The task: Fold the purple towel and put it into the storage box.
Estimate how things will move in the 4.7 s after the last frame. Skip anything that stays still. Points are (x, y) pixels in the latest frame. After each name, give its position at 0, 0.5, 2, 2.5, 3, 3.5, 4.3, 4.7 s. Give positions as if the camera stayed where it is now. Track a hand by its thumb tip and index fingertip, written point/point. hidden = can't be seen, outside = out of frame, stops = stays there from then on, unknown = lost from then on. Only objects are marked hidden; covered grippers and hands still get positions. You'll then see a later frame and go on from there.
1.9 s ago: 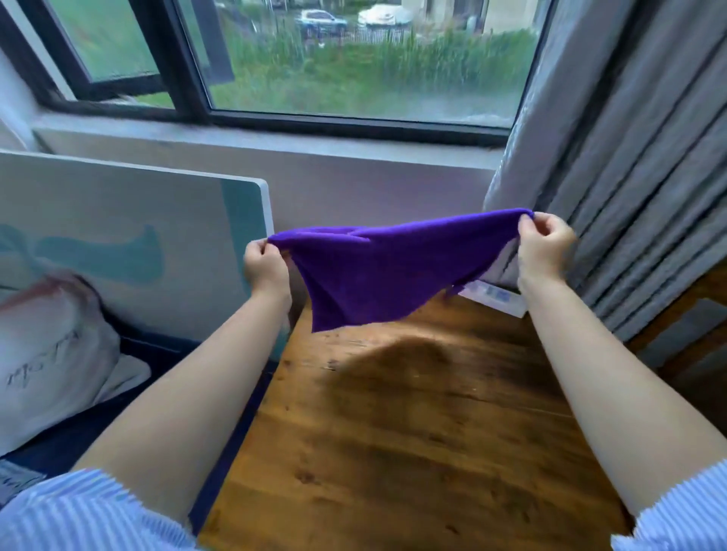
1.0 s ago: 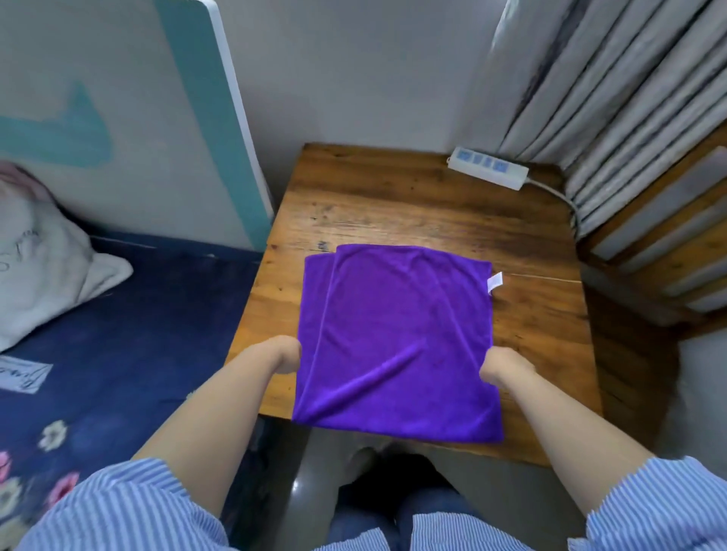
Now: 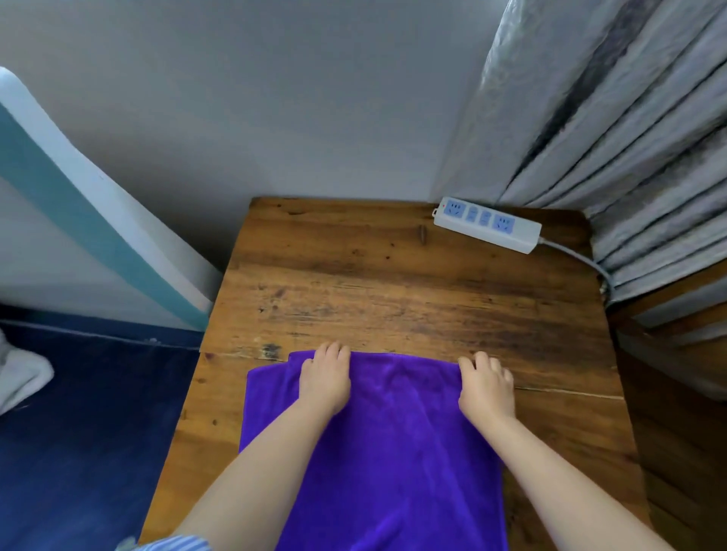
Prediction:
purple towel: (386, 466) (378, 488) (319, 516) (340, 500) (355, 486) (357, 484) (353, 507) (300, 493)
left hand: (339, 365)/(344, 340) (326, 381)/(327, 386) (221, 420)/(229, 418) (247, 367)/(248, 365) (269, 380)/(266, 382) (262, 369)/(251, 379) (223, 389)/(234, 384) (144, 335)/(166, 320)
right hand: (470, 377)/(461, 352) (471, 389)/(459, 388) (345, 465)/(343, 465) (425, 383)/(427, 387) (439, 375)/(439, 380) (439, 373)/(440, 379) (443, 383)/(451, 387) (459, 414)/(483, 438)

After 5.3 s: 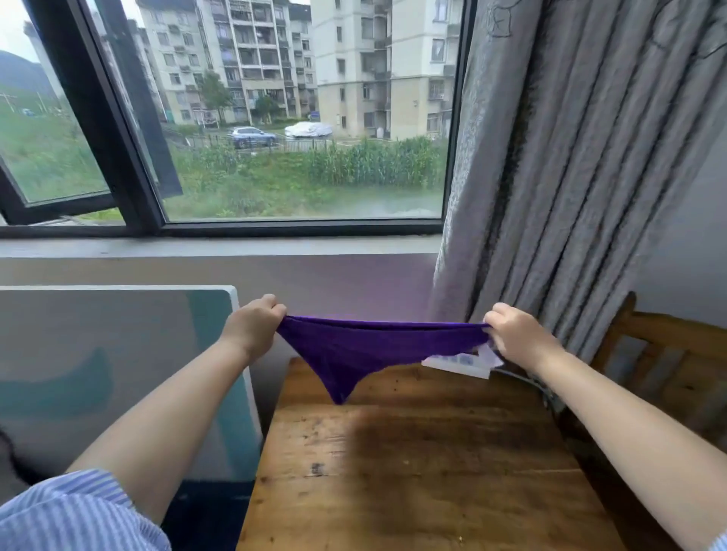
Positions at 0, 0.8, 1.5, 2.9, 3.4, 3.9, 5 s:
purple towel: (369, 350) (389, 383) (383, 362) (373, 449) (379, 513) stops
left hand: (262, 317)/(275, 313) (279, 347)/(299, 335) (272, 286)/(279, 282) (283, 502)/(280, 502) outside (337, 469)/(333, 467) (317, 423)/(321, 409)
right hand: (492, 336)/(498, 340) (505, 329)/(506, 334) (487, 290)/(491, 307) (478, 498)/(475, 494) outside (413, 476)/(412, 475) (427, 417)/(425, 405)

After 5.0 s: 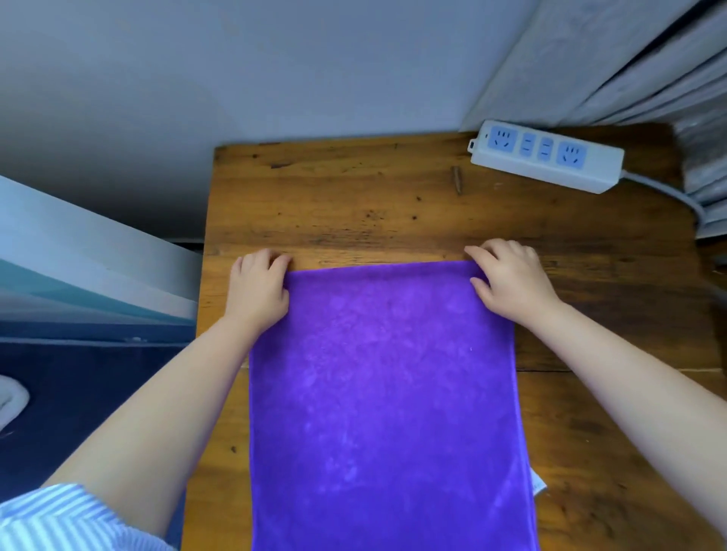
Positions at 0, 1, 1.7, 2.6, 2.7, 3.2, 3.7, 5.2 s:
purple towel: (386, 409) (384, 510) (386, 481) (390, 473) (390, 473) (390, 473) (412, 490) (437, 497)
left hand: (277, 283)/(283, 252) (186, 543)/(202, 546) outside (326, 474)/(320, 433) (320, 465)/(311, 413) (312, 441)/(287, 402) (491, 442)/(514, 391) (346, 487)/(339, 479)
right hand: (474, 275)/(471, 248) (576, 530)/(555, 530) outside (379, 493)/(381, 454) (371, 479)/(377, 440) (516, 500)/(549, 463) outside/(545, 519) outside

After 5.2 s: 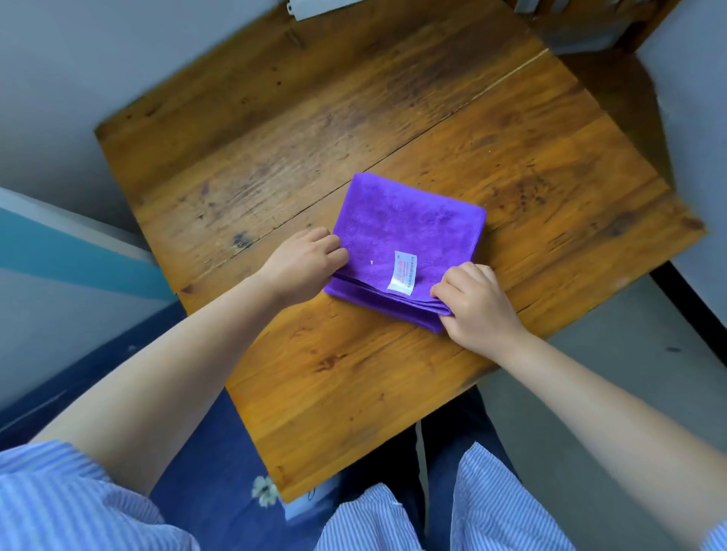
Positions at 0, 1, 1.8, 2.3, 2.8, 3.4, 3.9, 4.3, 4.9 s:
purple towel: (403, 250) (401, 244) (391, 262) (417, 257) (209, 508) hidden hidden hidden outside
left hand: (326, 270)/(322, 276) (335, 282)/(325, 281) (335, 285)/(316, 276) (340, 291)/(329, 292) outside unknown
right hand: (446, 299)/(442, 301) (404, 304)/(395, 303) (405, 235)/(404, 239) (376, 215)/(381, 197) (268, 417)/(205, 416) unknown

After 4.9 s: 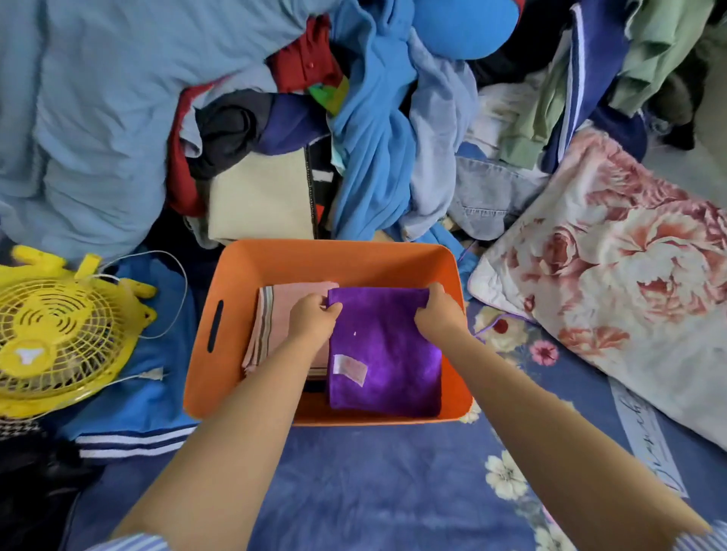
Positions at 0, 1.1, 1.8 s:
purple towel: (384, 350) (383, 332) (383, 332)
left hand: (336, 301)/(330, 309) (361, 326)/(351, 313) (344, 388)/(329, 397)
right hand: (424, 308)/(428, 293) (386, 322)/(396, 299) (405, 383)/(403, 390)

